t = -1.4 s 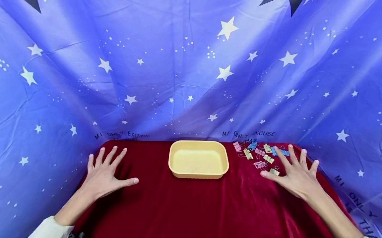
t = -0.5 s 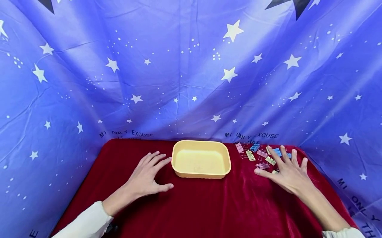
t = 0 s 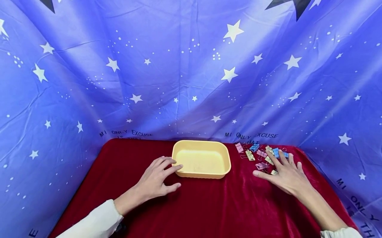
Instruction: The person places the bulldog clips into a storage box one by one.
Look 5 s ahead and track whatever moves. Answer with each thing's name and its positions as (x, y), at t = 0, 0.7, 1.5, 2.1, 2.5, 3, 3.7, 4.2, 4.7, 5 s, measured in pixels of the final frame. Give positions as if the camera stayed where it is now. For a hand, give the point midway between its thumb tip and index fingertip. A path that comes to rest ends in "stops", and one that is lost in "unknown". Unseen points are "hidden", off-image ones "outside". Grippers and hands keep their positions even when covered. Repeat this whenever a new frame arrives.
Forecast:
pink bulldog clip: (261, 166) (261, 166) (261, 166) (261, 165) (261, 163) (264, 164) (258, 164) (250, 159) (240, 152) (231, 150)
right hand: (268, 161) (267, 169) (274, 169) (273, 169) (272, 168) (274, 163) (272, 161) (263, 157) (253, 150) (245, 147)

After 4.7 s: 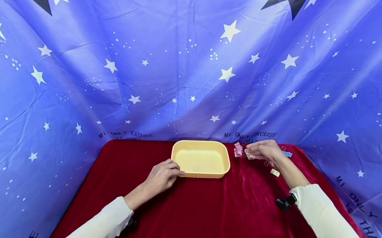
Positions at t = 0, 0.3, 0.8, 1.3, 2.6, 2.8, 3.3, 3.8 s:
pink bulldog clip: (239, 151) (230, 150) (214, 151) (202, 157) (183, 167) stops
right hand: (252, 149) (243, 146) (227, 149) (213, 154) (199, 157) (202, 155) (215, 151) (233, 150)

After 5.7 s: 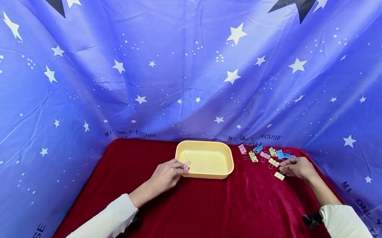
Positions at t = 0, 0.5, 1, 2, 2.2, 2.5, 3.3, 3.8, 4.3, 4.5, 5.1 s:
yellow bulldog clip: (279, 176) (279, 176) (275, 173) (249, 157) (243, 154) (234, 151) (212, 153) (205, 157) (198, 163) (194, 167) (196, 170)
right hand: (287, 169) (289, 172) (285, 169) (258, 153) (253, 150) (245, 147) (220, 148) (213, 152) (203, 158) (201, 160) (210, 157)

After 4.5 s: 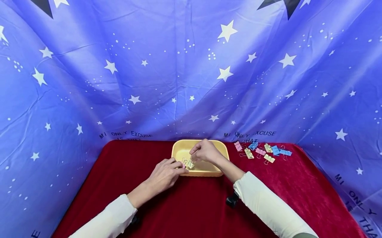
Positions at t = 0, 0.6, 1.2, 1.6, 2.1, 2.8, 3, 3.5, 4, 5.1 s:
yellow bulldog clip: (269, 159) (269, 159) (269, 159) (269, 159) (269, 159) (268, 159) (269, 159) (268, 158) (269, 159) (256, 163)
right hand: (196, 158) (206, 155) (235, 153) (261, 158) (275, 159) (278, 161) (281, 160) (281, 159) (285, 160) (271, 163)

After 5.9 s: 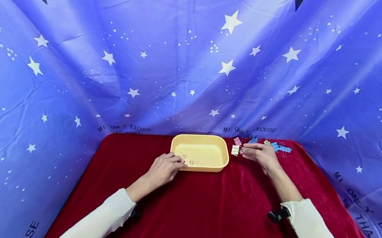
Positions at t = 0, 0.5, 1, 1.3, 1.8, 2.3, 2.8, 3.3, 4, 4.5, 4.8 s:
yellow bulldog clip: (235, 150) (220, 151) (205, 157) (200, 160) stops
right hand: (248, 148) (231, 148) (215, 153) (209, 156) (210, 154) (223, 149) (244, 142) (261, 143) (266, 145) (267, 147) (270, 148)

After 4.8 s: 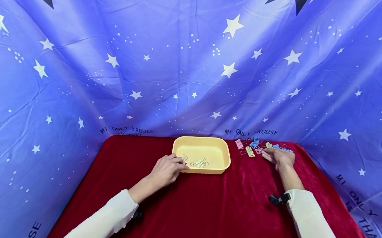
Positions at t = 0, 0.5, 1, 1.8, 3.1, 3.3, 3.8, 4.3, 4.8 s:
pink bulldog clip: (259, 151) (261, 151) (256, 150) (234, 145) (208, 160) stops
right hand: (272, 150) (274, 152) (268, 149) (246, 142) (218, 156) (218, 155) (226, 151) (244, 147) (253, 150)

